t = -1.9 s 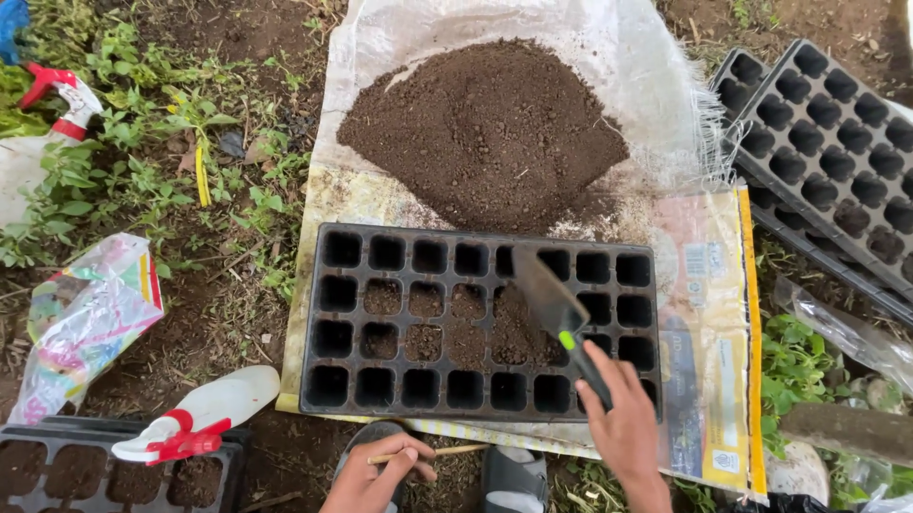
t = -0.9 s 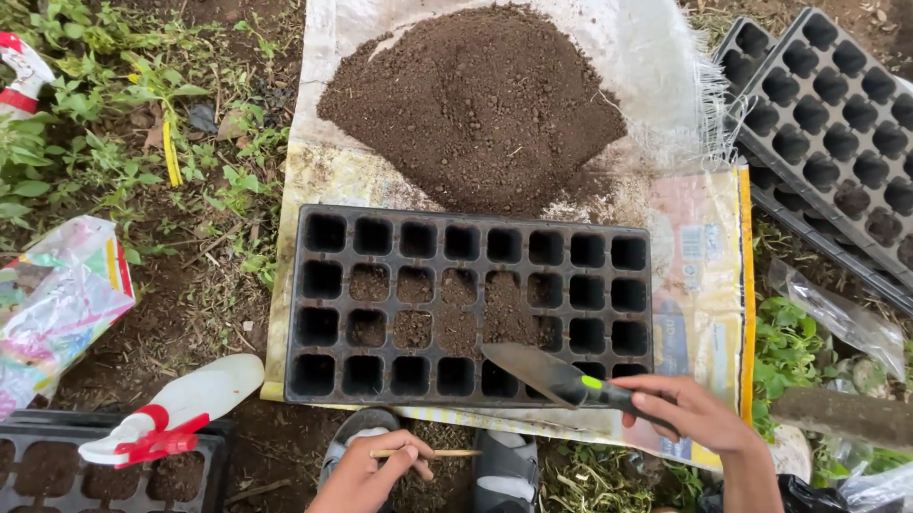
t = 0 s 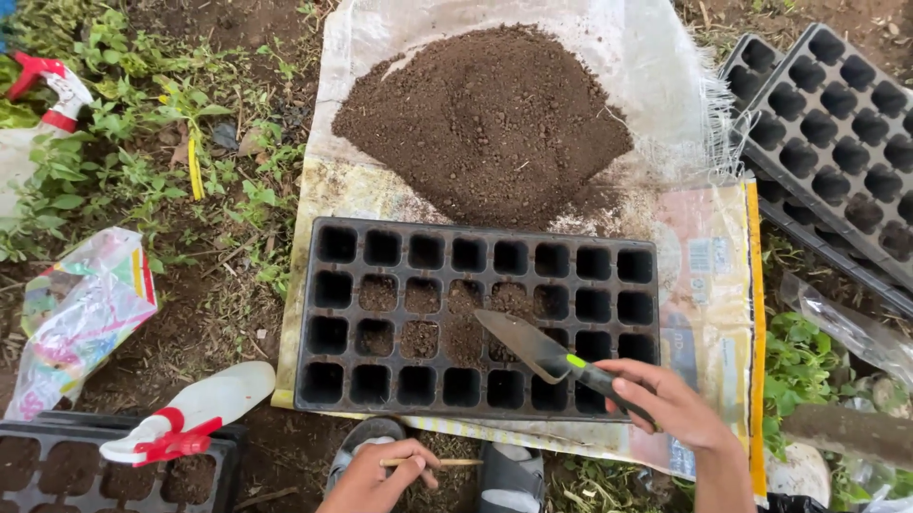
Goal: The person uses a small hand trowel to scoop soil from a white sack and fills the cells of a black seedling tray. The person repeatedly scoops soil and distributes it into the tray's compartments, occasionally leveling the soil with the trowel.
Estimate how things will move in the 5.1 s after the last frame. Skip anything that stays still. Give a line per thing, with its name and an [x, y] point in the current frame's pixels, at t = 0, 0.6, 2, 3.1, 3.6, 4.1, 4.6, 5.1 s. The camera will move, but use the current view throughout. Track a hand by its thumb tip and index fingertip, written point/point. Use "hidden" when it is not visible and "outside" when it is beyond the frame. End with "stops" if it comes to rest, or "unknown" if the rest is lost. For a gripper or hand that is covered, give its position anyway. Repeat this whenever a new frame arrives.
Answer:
hand trowel with black and green handle: [556, 358] [563, 346] [593, 311] [555, 326] [554, 337] [554, 333] [541, 340] [548, 333]
right hand: [615, 385]/[590, 367] [625, 376]/[599, 358] [619, 369]/[625, 335] [574, 396]/[585, 361] [574, 403]/[583, 373] [570, 399]/[580, 369] [559, 407]/[568, 377] [563, 399]/[573, 369]

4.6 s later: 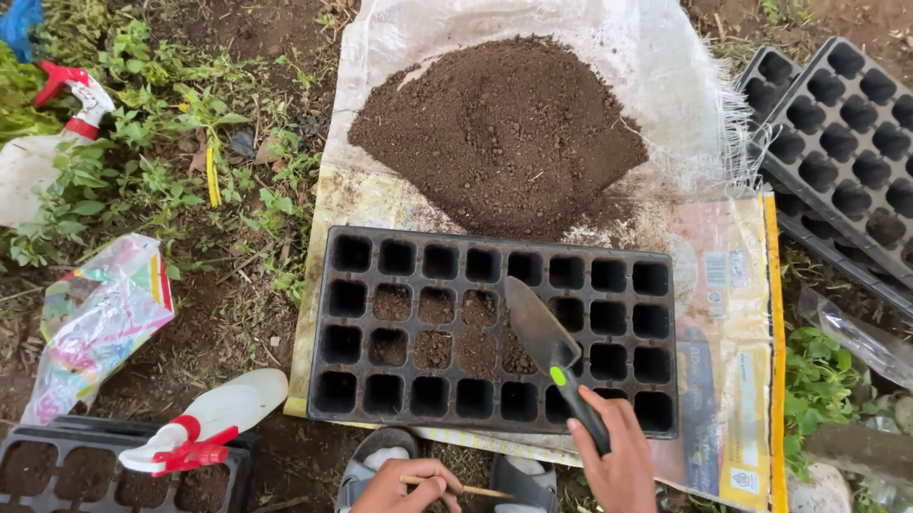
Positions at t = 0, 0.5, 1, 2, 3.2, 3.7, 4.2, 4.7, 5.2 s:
hand trowel with black and green handle: [553, 353] [561, 347] [557, 355] [532, 343] [530, 371] [526, 374] [519, 408] [519, 396] [510, 391]
left hand: [444, 475]/[464, 485] [448, 472]/[466, 490] [444, 472]/[462, 483] [440, 473]/[457, 487] [445, 488]/[461, 503] [441, 484]/[458, 498] stops
right hand: [572, 422]/[581, 391] [577, 414]/[587, 383] [571, 424]/[584, 393] [559, 411]/[561, 375] [565, 437]/[567, 388] [567, 434]/[563, 386] [568, 466]/[555, 416] [569, 455]/[558, 407] [554, 451]/[546, 402]

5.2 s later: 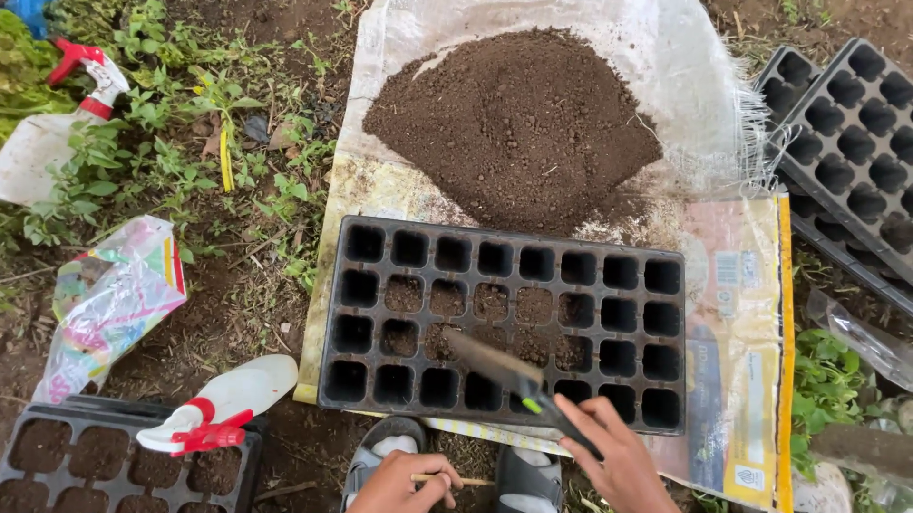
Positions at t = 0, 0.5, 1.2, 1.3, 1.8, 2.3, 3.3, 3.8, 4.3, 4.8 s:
hand trowel with black and green handle: [522, 383] [643, 243] [579, 184] [562, 176] [570, 205] [634, 317] [671, 308] [654, 342] [621, 314] [631, 271]
thin wooden stick: [454, 480] [451, 474] [456, 473] [458, 476] [456, 478] [458, 474] [462, 468] stops
left hand: [447, 473]/[464, 488] [450, 466]/[464, 474] [453, 464]/[467, 478] [457, 468]/[470, 481] [456, 466]/[467, 486] [454, 460]/[468, 484] [460, 457]/[473, 479] [456, 455]/[472, 477] stops
right hand: [565, 443]/[559, 395] [651, 295]/[678, 260] [574, 223]/[587, 203] [556, 210]/[572, 191] [576, 252]/[586, 228] [668, 382]/[660, 347] [738, 305]/[715, 306] [676, 418]/[692, 370] [647, 379]/[654, 340] [666, 329]/[669, 285]

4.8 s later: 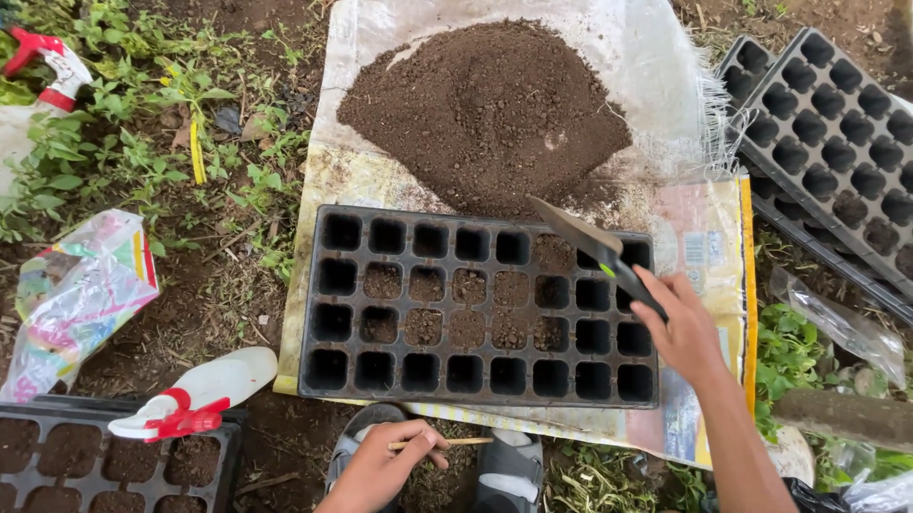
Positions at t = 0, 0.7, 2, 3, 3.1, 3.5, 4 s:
hand trowel with black and green handle: [602, 252] [603, 276] [593, 243] [566, 314] [567, 317] [580, 303] [547, 338]
right hand: [636, 307]/[638, 264] [640, 330]/[638, 293] [629, 288]/[626, 253] [607, 361]/[601, 321] [608, 362]/[602, 322] [613, 353]/[611, 314] [596, 377]/[586, 338]

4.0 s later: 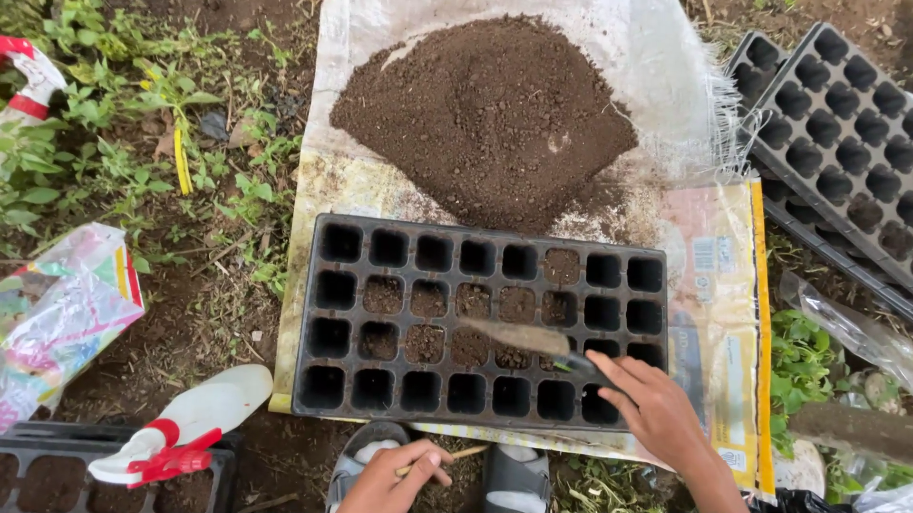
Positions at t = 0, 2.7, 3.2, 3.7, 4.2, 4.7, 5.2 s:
hand trowel with black and green handle: [553, 351] [536, 132] [575, 213] [639, 372] [614, 379] [613, 377] [595, 368]
thin wooden stick: [441, 459] hidden [455, 486] [444, 473] [432, 450] stops
right hand: [605, 391]/[594, 350] [547, 181]/[537, 175] [580, 285]/[573, 256] [642, 454]/[644, 414] [628, 454]/[638, 414] [620, 456]/[636, 415] [596, 446]/[615, 403]

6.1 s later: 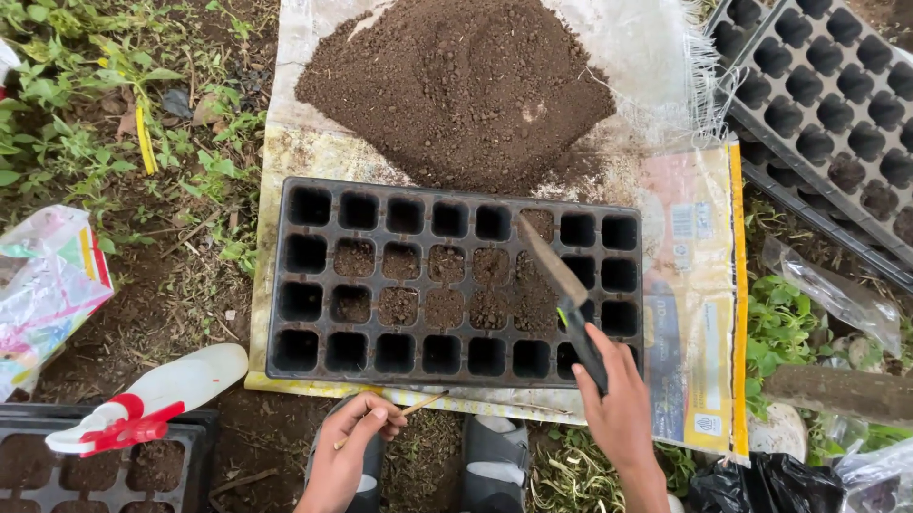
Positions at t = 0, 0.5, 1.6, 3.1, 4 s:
hand trowel with black and green handle: [571, 301] [565, 298] [576, 285] [550, 340] [563, 343]
right hand: [578, 370]/[590, 329] [568, 367]/[588, 330] [587, 356]/[598, 312] [575, 412]/[583, 367] [569, 421]/[586, 379]

